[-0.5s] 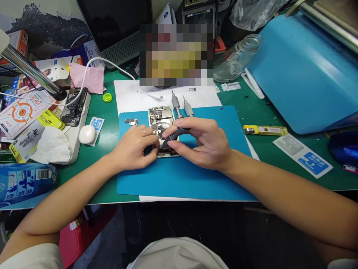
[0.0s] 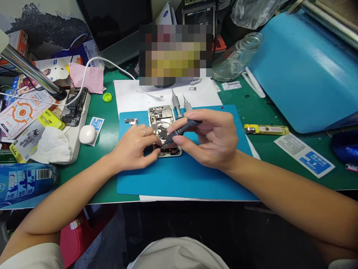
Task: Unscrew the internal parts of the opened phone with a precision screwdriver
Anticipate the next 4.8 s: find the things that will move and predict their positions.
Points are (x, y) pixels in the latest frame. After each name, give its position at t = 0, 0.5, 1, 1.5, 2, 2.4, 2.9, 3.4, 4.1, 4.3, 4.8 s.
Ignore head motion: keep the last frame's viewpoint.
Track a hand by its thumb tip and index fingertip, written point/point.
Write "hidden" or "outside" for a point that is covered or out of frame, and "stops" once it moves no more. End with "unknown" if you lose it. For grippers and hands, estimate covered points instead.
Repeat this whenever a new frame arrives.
dark precision screwdriver: (180, 131) (183, 130) (184, 130) (183, 131) (182, 131) (173, 132) (162, 138) (163, 138) (160, 139) (162, 137) (173, 127)
left hand: (160, 149)/(160, 148) (162, 146)/(160, 147) (162, 146)/(160, 147) (163, 147)/(159, 147) (163, 148)/(161, 143) (155, 159)/(159, 154) (154, 168)/(158, 155) (154, 169)/(157, 154) (156, 169)/(158, 154) (156, 168)/(158, 154) (156, 152)/(153, 148)
right hand: (173, 141)/(184, 121) (175, 141)/(190, 118) (175, 141)/(189, 119) (173, 142)/(191, 116) (173, 143)/(192, 116) (169, 141)/(179, 118) (162, 145)/(165, 124) (162, 145)/(164, 126) (162, 146)/(161, 131) (164, 144)/(165, 126) (171, 135)/(178, 111)

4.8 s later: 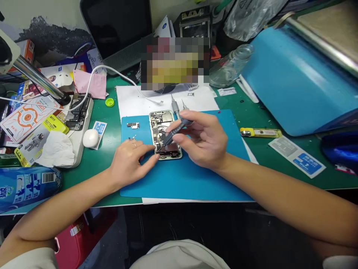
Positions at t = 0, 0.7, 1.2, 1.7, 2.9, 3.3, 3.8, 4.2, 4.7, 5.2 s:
dark precision screwdriver: (174, 132) (174, 129) (172, 128) (174, 127) (172, 131) (168, 138) (167, 138) (167, 139) (164, 145) (163, 144)
left hand: (157, 156)/(155, 152) (154, 152)/(153, 153) (154, 153)/(154, 151) (155, 154)/(155, 150) (157, 156)/(155, 155) (158, 162)/(158, 160) stops
right hand: (173, 140)/(179, 118) (170, 140)/(173, 116) (172, 136)/(170, 113) (172, 134)/(169, 111) (174, 136)/(178, 114) (168, 145)/(170, 127) (167, 146)/(167, 129) (166, 147)/(165, 130) (164, 151)/(161, 139) (166, 149)/(160, 137)

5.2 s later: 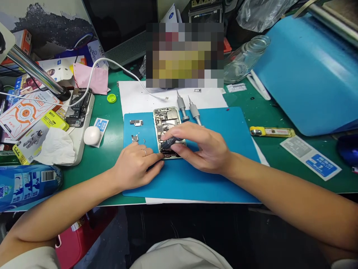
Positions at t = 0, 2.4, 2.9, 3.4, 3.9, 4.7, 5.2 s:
dark precision screwdriver: (171, 141) (173, 138) (172, 136) (174, 138) (170, 137) (185, 139) (181, 144)
white wireless earbud: hidden hidden hidden (149, 191) (166, 173) (169, 175) (169, 177)
right hand: (173, 147)/(169, 134) (167, 142)/(154, 131) (166, 139)/(151, 130) (164, 141)/(152, 131) (162, 141)/(150, 132) (172, 145)/(167, 135) (173, 148)/(169, 140)

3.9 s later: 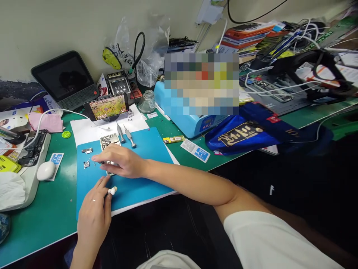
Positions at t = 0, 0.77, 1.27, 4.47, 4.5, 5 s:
dark precision screwdriver: (107, 162) (107, 162) (104, 166) (138, 125) stops
left hand: (110, 195)/(114, 187) (110, 197)/(114, 193) (110, 198)/(114, 195) unknown
right hand: (100, 166)/(91, 162) (103, 168)/(93, 163) (103, 170)/(92, 166) (138, 128)/(134, 123) (138, 129)/(134, 123) (134, 129)/(133, 123)

